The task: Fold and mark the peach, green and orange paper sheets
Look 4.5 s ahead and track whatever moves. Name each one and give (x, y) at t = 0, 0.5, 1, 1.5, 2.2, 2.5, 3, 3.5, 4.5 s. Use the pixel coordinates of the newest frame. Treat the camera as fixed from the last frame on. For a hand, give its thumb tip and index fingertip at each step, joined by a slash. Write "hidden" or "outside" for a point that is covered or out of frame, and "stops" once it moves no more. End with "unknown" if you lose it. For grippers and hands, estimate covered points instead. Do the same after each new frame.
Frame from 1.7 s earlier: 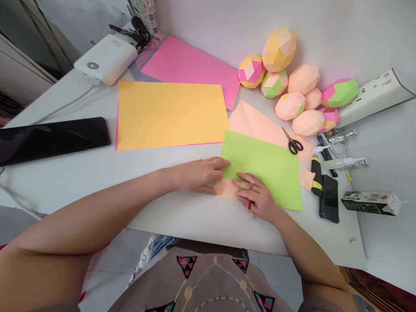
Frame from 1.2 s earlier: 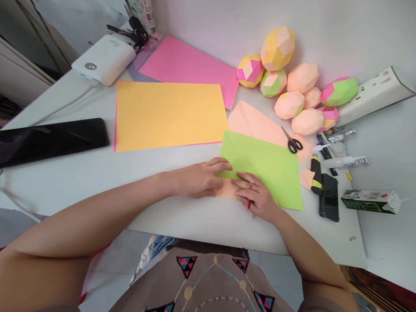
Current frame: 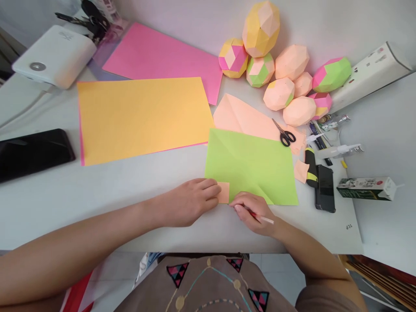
small folded peach paper: (222, 192) (222, 192) (222, 192) (223, 193) (223, 193) (223, 193) (217, 192) (217, 188) (250, 196)
thin red and white pen: (254, 215) (253, 212) (253, 212) (252, 213) (252, 213) (257, 205) (266, 190) (263, 190) (277, 186)
left hand: (208, 203)/(212, 207) (208, 203)/(215, 205) (209, 203)/(215, 206) (208, 202)/(215, 205) (211, 200)/(216, 203) (212, 199)/(214, 203) (215, 198)/(210, 181) (215, 193)/(213, 177) (246, 190)/(243, 186)
right hand: (236, 207)/(230, 211) (235, 205)/(237, 211) (235, 206)/(240, 212) (235, 206)/(240, 212) (235, 206)/(240, 212) (236, 200)/(242, 204) (249, 182)/(249, 185) (247, 185)/(248, 186) (265, 179)/(263, 178)

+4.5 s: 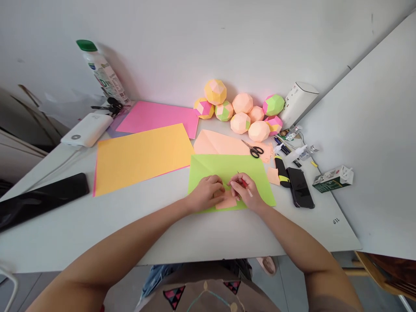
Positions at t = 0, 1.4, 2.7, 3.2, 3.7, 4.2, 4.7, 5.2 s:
small folded peach paper: (226, 200) (220, 201) (221, 201) (219, 201) stops
thin red and white pen: (244, 186) (237, 201) (240, 198) (239, 198) (237, 198) (238, 199) stops
left hand: (224, 196)/(222, 194) (208, 205)/(213, 212) (207, 203)/(211, 212) (208, 202)/(207, 214) (207, 201)/(206, 213) stops
right hand: (232, 182)/(233, 182) (225, 204)/(221, 194) (231, 202)/(228, 197) (229, 201)/(227, 198) (228, 201)/(226, 197) (229, 202)/(226, 198) (228, 207)/(225, 201) (227, 206)/(226, 200)

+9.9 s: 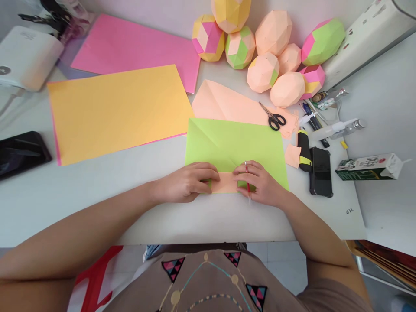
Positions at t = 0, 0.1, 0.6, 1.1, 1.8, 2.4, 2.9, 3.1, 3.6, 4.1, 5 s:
thin red and white pen: (248, 186) (248, 186) (248, 186) (255, 185) (270, 194) (261, 204) (261, 203) (261, 204) (261, 204) (260, 203) (295, 157)
left hand: (208, 184)/(208, 197) (208, 183)/(208, 197) (209, 183)/(209, 197) (209, 184)/(207, 197) (219, 189)/(227, 191) (219, 191)/(225, 192) (219, 190)/(225, 191) (220, 190)/(226, 191) (219, 189)/(226, 191) (217, 188)/(226, 191) (220, 184)/(214, 172)
right hand: (240, 185)/(234, 182) (240, 185)/(234, 182) (239, 185)/(233, 182) (241, 186)/(240, 182) (252, 186)/(246, 188) (246, 197)/(250, 200) (246, 199)/(250, 201) (246, 199)/(251, 201) (246, 198)/(250, 201) (246, 198)/(250, 201) (290, 150)/(288, 147)

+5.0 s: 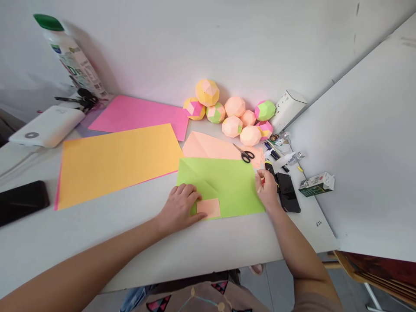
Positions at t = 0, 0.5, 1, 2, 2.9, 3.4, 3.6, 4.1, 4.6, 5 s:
small folded peach paper: (208, 208) (206, 212) (207, 216) (206, 217) (206, 218) (206, 217) (206, 217) (207, 217) (203, 196) (204, 189)
green paper sheet: (220, 186) (221, 187) (219, 196) (215, 198) (215, 199) (215, 199) (215, 199) (215, 199) (231, 174) (228, 172)
thin red and white pen: (262, 180) (259, 178) (257, 185) (254, 186) (253, 186) (253, 186) (253, 186) (253, 187) (270, 179) (251, 188)
left hand: (204, 211)/(199, 201) (199, 209)/(198, 209) (195, 220)/(197, 224) (189, 224)/(194, 227) (190, 222)/(194, 226) (189, 222)/(194, 227) (190, 222)/(193, 227) (190, 221)/(194, 226) (193, 206)/(200, 210) (195, 200)/(208, 199)
right hand: (257, 175)/(256, 173) (250, 182)/(255, 171) (249, 186)/(252, 174) (247, 189)/(248, 177) (245, 189)/(248, 178) (246, 189)/(248, 178) (245, 189)/(248, 178) (246, 189)/(246, 180) (262, 180)/(264, 173) (243, 189)/(245, 182)

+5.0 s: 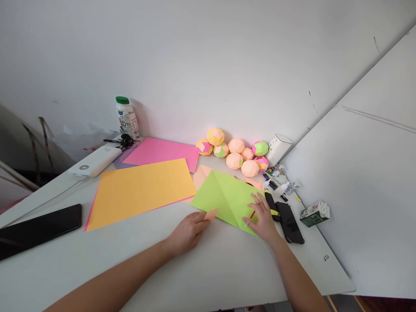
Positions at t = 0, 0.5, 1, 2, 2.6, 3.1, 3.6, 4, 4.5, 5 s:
small folded peach paper: (211, 215) (209, 210) (210, 211) (210, 212) (210, 213) (229, 257) (226, 259) (225, 254) (224, 253) (231, 269)
green paper sheet: (231, 199) (230, 192) (230, 192) (234, 189) stops
thin red and white pen: (252, 215) (247, 222) (247, 220) hidden hidden (219, 187) hidden hidden hidden (197, 172)
left hand: (203, 226)/(213, 225) (204, 230)/(215, 216) (207, 234)/(215, 218) (207, 235)/(214, 218) (206, 235)/(213, 217) (218, 263)/(210, 267) (215, 264)/(208, 266) (215, 264)/(209, 266) (215, 264)/(210, 265) (218, 273)/(209, 274)
right hand: (245, 216)/(246, 209) (246, 219)/(241, 216) (246, 212)/(241, 212) unknown

